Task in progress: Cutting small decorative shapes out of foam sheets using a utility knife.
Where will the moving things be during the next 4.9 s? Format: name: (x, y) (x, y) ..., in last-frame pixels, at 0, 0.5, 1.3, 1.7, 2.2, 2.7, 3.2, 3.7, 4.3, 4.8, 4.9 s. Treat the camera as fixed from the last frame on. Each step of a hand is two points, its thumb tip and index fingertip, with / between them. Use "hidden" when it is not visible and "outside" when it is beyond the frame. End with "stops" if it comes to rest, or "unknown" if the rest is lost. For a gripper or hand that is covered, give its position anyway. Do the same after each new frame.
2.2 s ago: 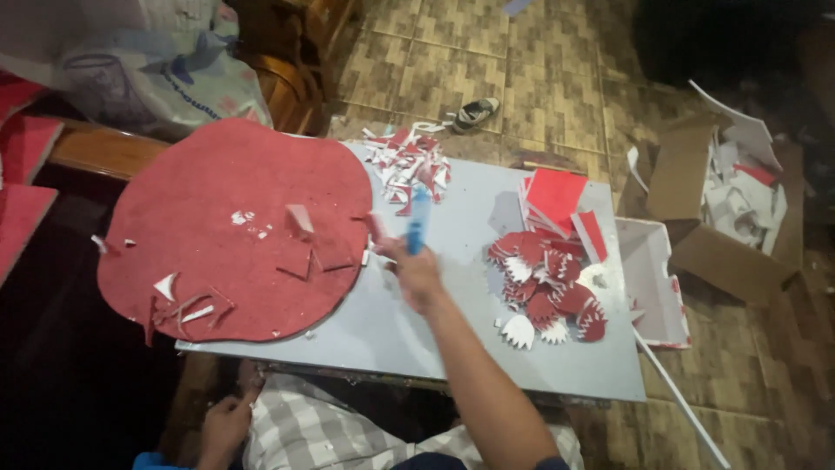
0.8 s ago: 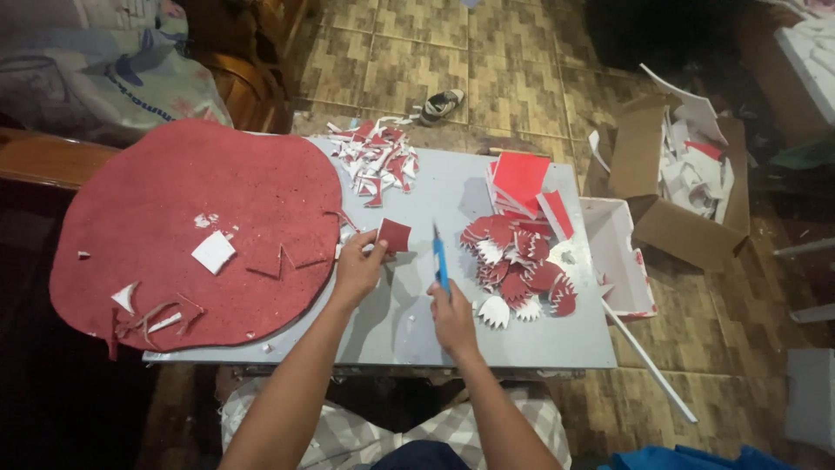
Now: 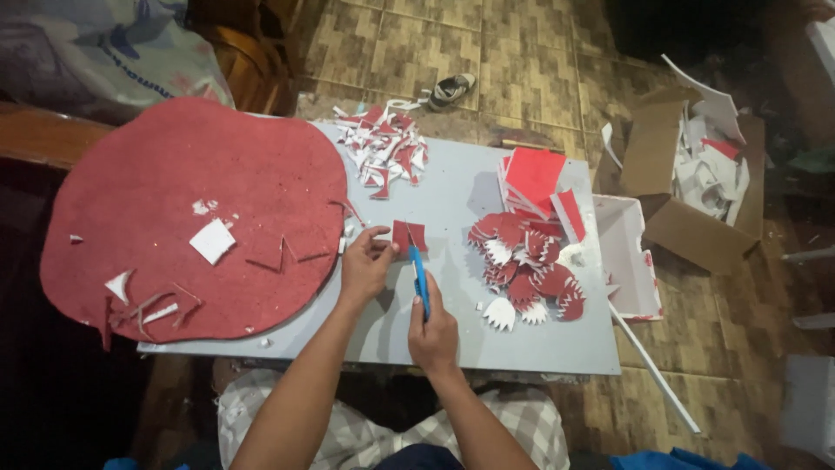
right hand: (418, 300)/(423, 270) (415, 301)/(418, 271) (417, 302)/(420, 273) (415, 301)/(420, 272) (415, 301)/(418, 272) (413, 302)/(417, 272) (411, 306)/(414, 272) (414, 301)/(418, 266) stops

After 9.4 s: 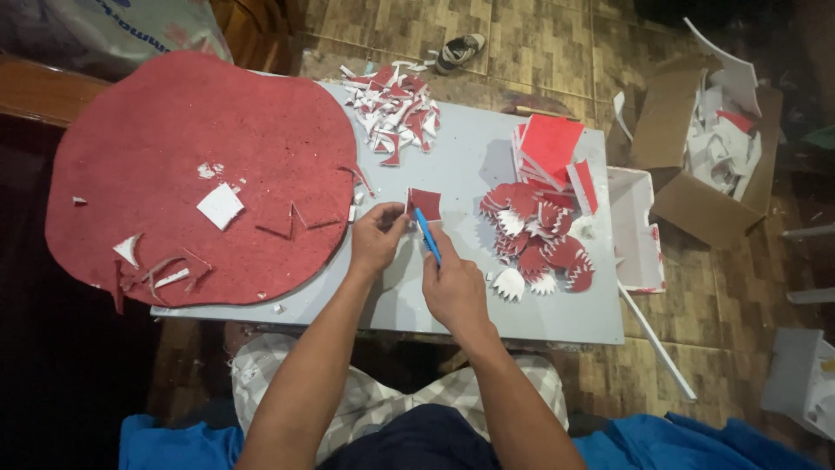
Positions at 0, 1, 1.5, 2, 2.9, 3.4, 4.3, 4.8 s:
blue utility knife: (427, 232) (423, 232) (423, 233) (424, 238) (424, 245) (429, 247) (458, 222) (459, 243)
small red foam square: (424, 204) (424, 208) (425, 208) (423, 208) (422, 212) (443, 228) (437, 234) (429, 222)
thin white and red foam offcut: hidden hidden hidden hidden hidden (410, 209) (422, 303) (422, 303)
left hand: (408, 220)/(404, 208) (406, 219)/(404, 212) (406, 219)/(404, 212) (405, 219)/(403, 212) (403, 221)/(402, 215) (401, 221)/(401, 215) (413, 233)/(414, 217) (420, 232)/(410, 215)
right hand: (430, 259)/(428, 227) (431, 259)/(429, 228) (432, 264)/(430, 232) (436, 269)/(432, 236) (438, 279)/(431, 244) (442, 279)/(436, 248) (434, 249)/(450, 241) (454, 267)/(460, 248)

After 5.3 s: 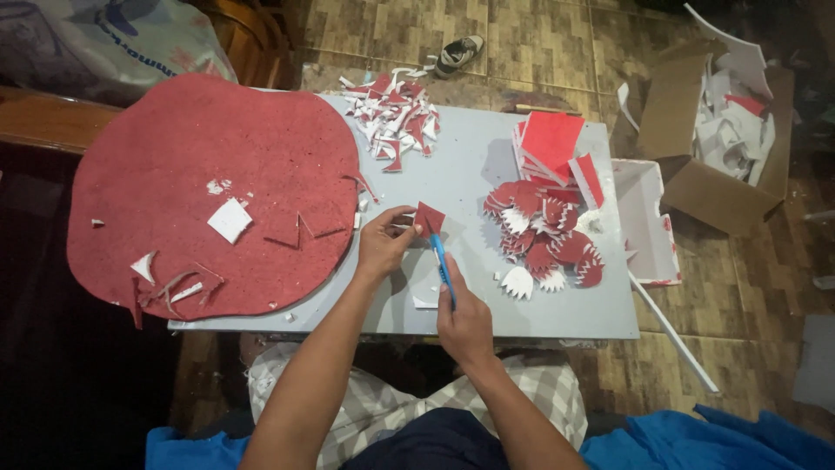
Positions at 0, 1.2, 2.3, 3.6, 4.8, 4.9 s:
blue utility knife: (442, 264) (437, 259) (430, 243) (428, 244) (437, 256) (438, 258)
right hand: (446, 290)/(446, 255) (445, 284)/(443, 250) (439, 277)/(437, 240) (436, 277)/(432, 241) (438, 285)/(446, 246) (439, 286)/(445, 248)

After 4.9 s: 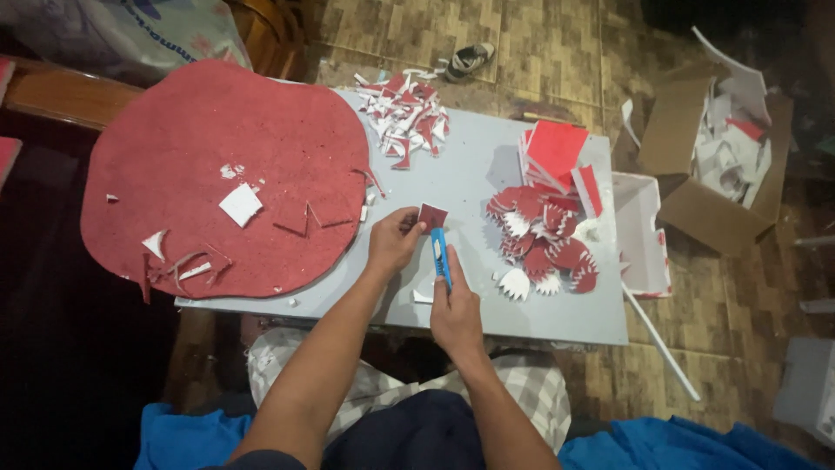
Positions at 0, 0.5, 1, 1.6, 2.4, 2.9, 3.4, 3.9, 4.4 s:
blue utility knife: (441, 255) (444, 254) (443, 248) (442, 233) (443, 242) (440, 235) (440, 236) (441, 242) (464, 239)
right hand: (441, 281)/(448, 245) (443, 279)/(450, 244) (445, 271)/(451, 240) (445, 254)/(449, 224) (448, 265)/(448, 239) (445, 255)/(444, 230) (444, 256)/(443, 232) (447, 263)/(444, 236) (463, 269)/(472, 232)

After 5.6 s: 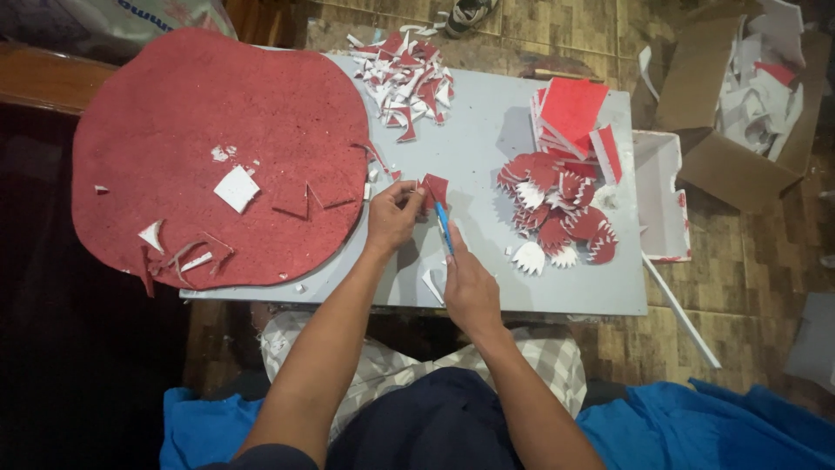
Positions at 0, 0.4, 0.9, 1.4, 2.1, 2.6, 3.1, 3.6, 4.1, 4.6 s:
right hand: (453, 258)/(452, 222) (454, 260)/(452, 223) (455, 260)/(452, 222) (450, 247)/(446, 208) (454, 246)/(450, 210) (463, 255)/(459, 219) (453, 248)/(457, 211) (449, 249)/(454, 214) (449, 239)/(451, 207) (458, 244)/(455, 212)

